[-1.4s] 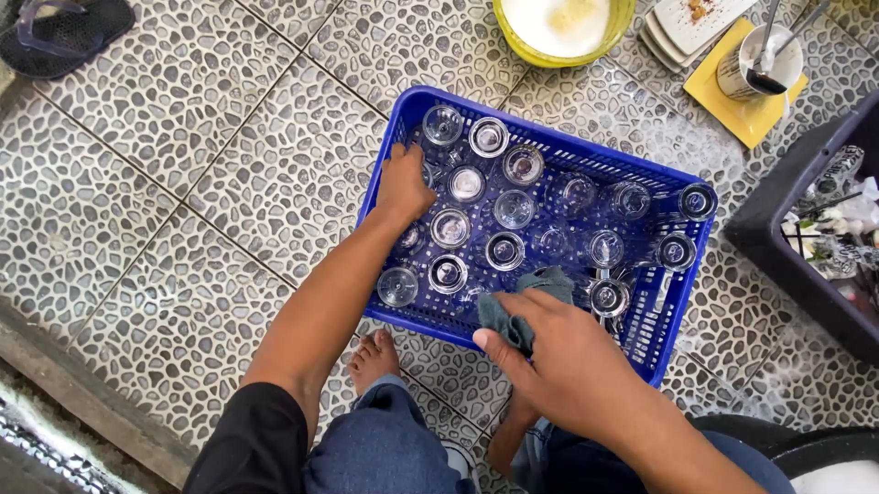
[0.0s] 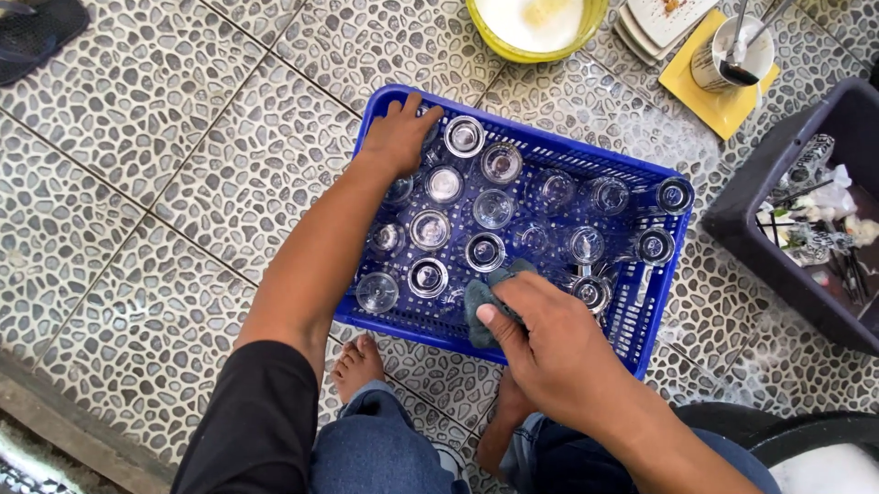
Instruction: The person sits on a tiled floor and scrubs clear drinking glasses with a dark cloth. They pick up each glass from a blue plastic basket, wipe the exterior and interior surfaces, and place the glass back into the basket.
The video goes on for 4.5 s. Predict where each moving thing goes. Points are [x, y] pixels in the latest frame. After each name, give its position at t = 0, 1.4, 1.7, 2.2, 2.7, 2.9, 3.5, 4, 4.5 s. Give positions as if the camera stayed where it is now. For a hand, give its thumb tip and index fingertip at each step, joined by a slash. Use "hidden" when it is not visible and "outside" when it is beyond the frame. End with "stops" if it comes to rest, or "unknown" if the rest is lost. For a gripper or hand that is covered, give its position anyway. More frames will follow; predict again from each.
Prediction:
clear footed glass mug with handle: [426, 132] [391, 131] [438, 188] [567, 437] [585, 345] [596, 313] [583, 256] [573, 264] [572, 225]
dark grey-green cloth: [492, 301] [525, 314] [589, 291] [592, 413] [590, 448] [599, 376] [626, 282] [633, 281] [566, 288]
left hand: [411, 157]/[440, 112] [352, 123]/[352, 99] [353, 184]/[352, 145] [509, 401]/[547, 341] [470, 304]/[449, 274] [488, 262]/[477, 285] [495, 246]/[477, 267] [487, 255]/[469, 278] [479, 245]/[470, 270]
right hand: [485, 310]/[497, 324] [548, 276]/[552, 302] [695, 239]/[663, 245] [644, 451]/[596, 401] [750, 414]/[663, 259] [764, 323]/[650, 287] [592, 308]/[595, 287] [617, 313]/[606, 288] [509, 334]/[509, 320]

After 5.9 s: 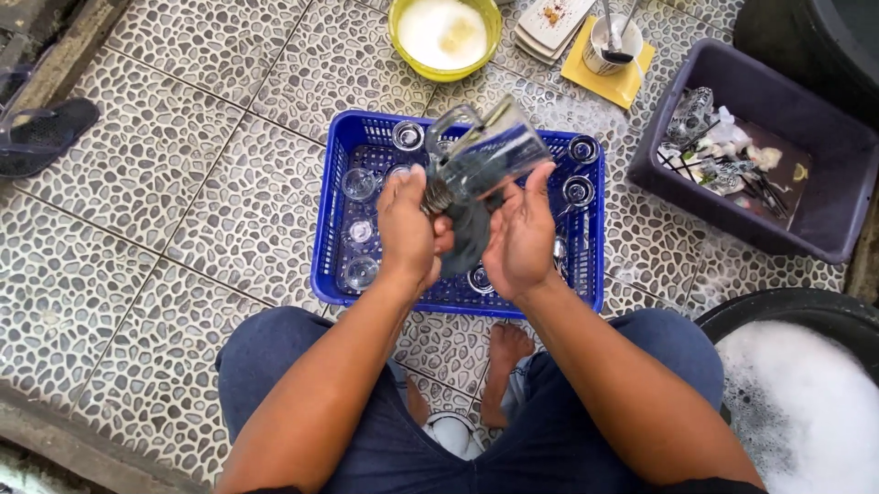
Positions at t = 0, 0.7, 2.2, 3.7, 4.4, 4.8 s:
clear footed glass mug with handle: [481, 154] [499, 154] [455, 158] [474, 216] [462, 122] [465, 134]
dark grey-green cloth: [470, 220] [506, 159] [534, 139] [523, 189] [457, 211] [534, 208]
left hand: [418, 170]/[423, 188] [433, 167]/[425, 185] [445, 172]/[429, 190] [425, 165]/[408, 175] [393, 150]/[394, 172] [409, 164]/[404, 184]
right hand: [551, 164]/[464, 161] [488, 204]/[497, 168] [484, 192]/[484, 181] [542, 186]/[524, 187] [470, 186]/[481, 153] [434, 203]/[432, 213]

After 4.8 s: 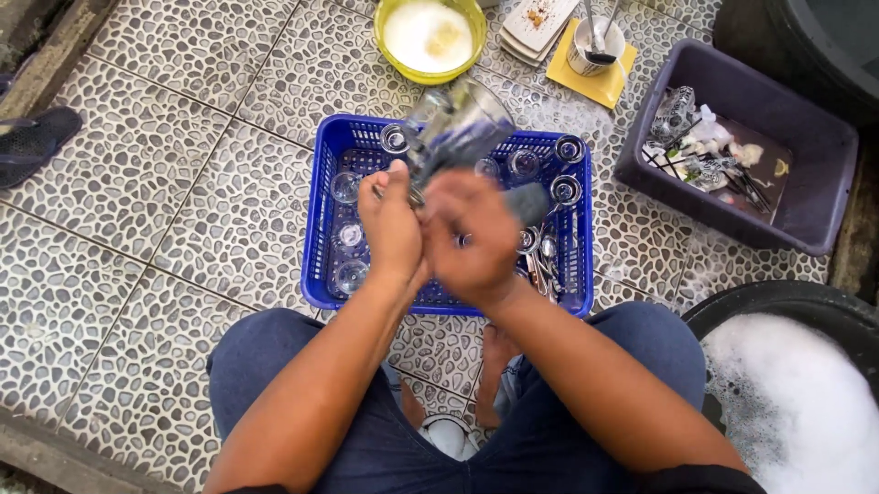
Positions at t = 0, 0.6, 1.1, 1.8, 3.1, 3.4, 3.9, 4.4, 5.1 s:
clear footed glass mug with handle: [453, 133] [451, 155] [427, 159] [422, 204] [422, 208] [423, 200] [424, 224] [447, 197] [419, 186]
dark grey-green cloth: [522, 203] [510, 155] [462, 192] [418, 225] [430, 236] [454, 268] [412, 240] [441, 223] [410, 240]
left hand: [399, 165]/[394, 184] [389, 164]/[383, 173] [369, 145]/[350, 151] [371, 168]/[353, 173] [379, 160]/[363, 169] [379, 149]/[365, 156] [380, 175]/[371, 180] [392, 133]/[366, 115] [365, 123]/[333, 107]
right hand: [423, 201]/[422, 211] [525, 118]/[552, 120] [498, 194]/[497, 149] [454, 268]/[427, 247] [405, 273]/[419, 254] [442, 222]/[460, 229] [416, 266]/[414, 230] [424, 229]/[429, 199] [407, 236]/[412, 174]

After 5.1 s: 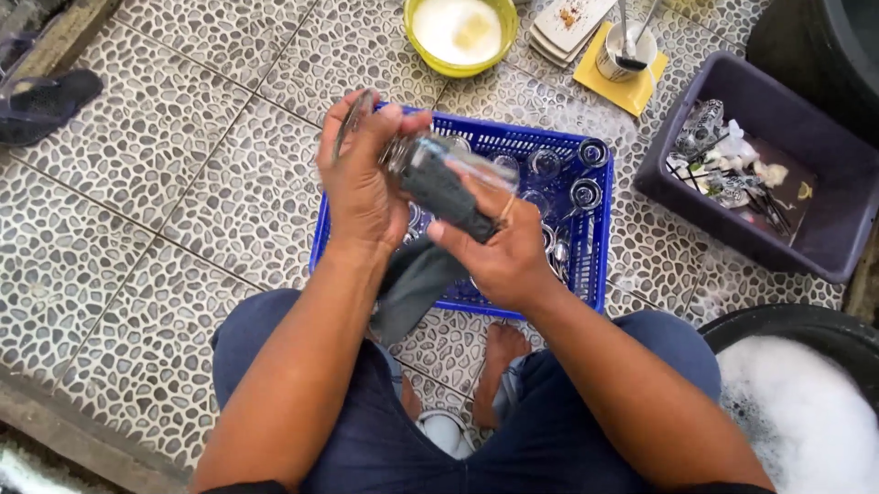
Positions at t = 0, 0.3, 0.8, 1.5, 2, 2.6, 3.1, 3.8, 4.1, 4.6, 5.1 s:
clear footed glass mug with handle: [446, 178] [438, 163] [442, 175] [404, 164] [431, 183] [470, 196] [479, 194] [481, 208] [481, 205] [516, 230] [465, 145]
dark grey-green cloth: [433, 233] [583, 142] [545, 187] [500, 240] [446, 227] [484, 182] [504, 242] [523, 250] [542, 234] [542, 238] [530, 225]
left hand: [399, 107]/[364, 89] [402, 105]/[427, 117] [438, 127]/[441, 137] [352, 92]/[353, 94] [440, 113]/[451, 152] [491, 210]/[468, 197] [504, 210]/[477, 179] [487, 215]/[465, 168] [486, 222]/[468, 167] [502, 261]/[530, 182] [466, 137]/[430, 108]
right hand: [430, 229]/[441, 165] [437, 219]/[413, 182] [460, 229]/[422, 189] [498, 247]/[487, 184] [461, 219]/[466, 173] [492, 172]/[478, 157] [507, 167]/[489, 150] [527, 200]/[519, 162] [568, 176]/[546, 149] [482, 268]/[503, 194] [512, 205]/[551, 179]

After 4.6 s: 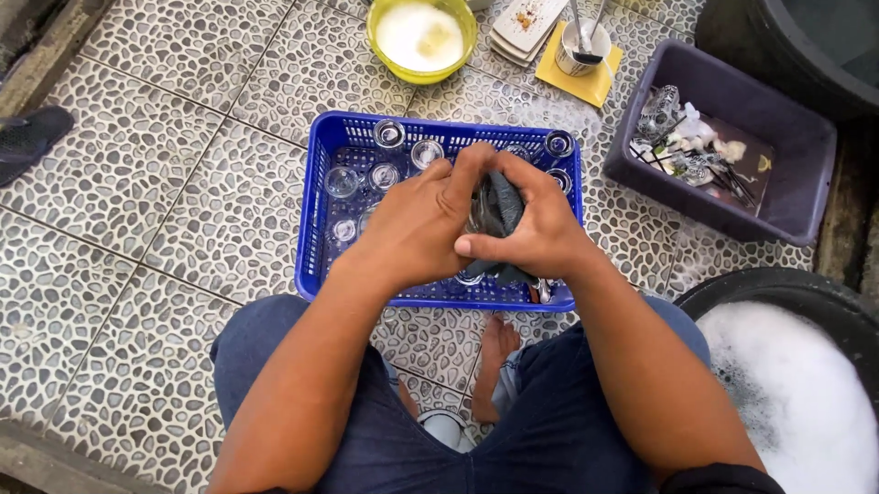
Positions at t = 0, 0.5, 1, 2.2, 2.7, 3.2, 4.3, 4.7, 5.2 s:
clear footed glass mug with handle: [481, 209] [424, 134] [380, 155] [359, 138] [397, 146] [402, 158] [419, 185] [421, 189] [423, 199]
dark grey-green cloth: [504, 213] [493, 203] [444, 169] [419, 190] [451, 150] [456, 237] [469, 185] [471, 162] [474, 182]
left hand: [472, 241]/[488, 163] [421, 124]/[388, 103] [407, 119]/[358, 109] [408, 138]/[340, 94] [435, 162]/[391, 104] [401, 174]/[409, 98] [409, 137]/[425, 140] [425, 135]/[440, 141] [444, 156]/[445, 151]
right hand: [451, 246]/[464, 176] [474, 185]/[509, 159] [451, 170]/[444, 150] [439, 198]/[416, 194] [462, 159]/[451, 135] [454, 182]/[438, 153] [456, 173]/[454, 162] [468, 150]/[481, 145] [464, 152]/[479, 143]

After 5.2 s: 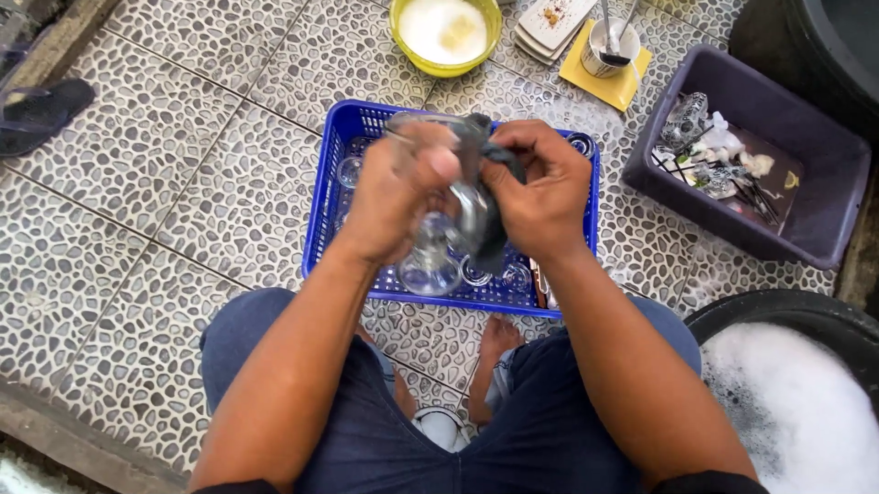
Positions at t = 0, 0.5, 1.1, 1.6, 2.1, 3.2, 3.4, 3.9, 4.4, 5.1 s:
clear footed glass mug with handle: [433, 199] [439, 223] [393, 157] [420, 143] [456, 206] [451, 173] [445, 181] [451, 204] [413, 140] [379, 152]
dark grey-green cloth: [486, 185] [481, 164] [483, 232] [463, 227] [508, 213] [514, 198] [506, 207] [504, 179] [469, 209] [488, 197]
left hand: [457, 157]/[459, 151] [459, 159]/[488, 186] [335, 94]/[398, 100] [401, 123]/[357, 93] [433, 213]/[452, 183] [407, 126]/[368, 78] [386, 119]/[391, 143] [430, 152]/[411, 165] [327, 103]/[321, 134] [331, 125]/[318, 121]
right hand: [478, 153]/[494, 144] [497, 141]/[490, 133] [498, 183]/[484, 167] [469, 197]/[482, 158] [478, 233]/[473, 167] [471, 217]/[483, 146] [457, 229]/[477, 143] [518, 134]/[524, 126] [506, 161]/[498, 148] [501, 156]/[492, 143]

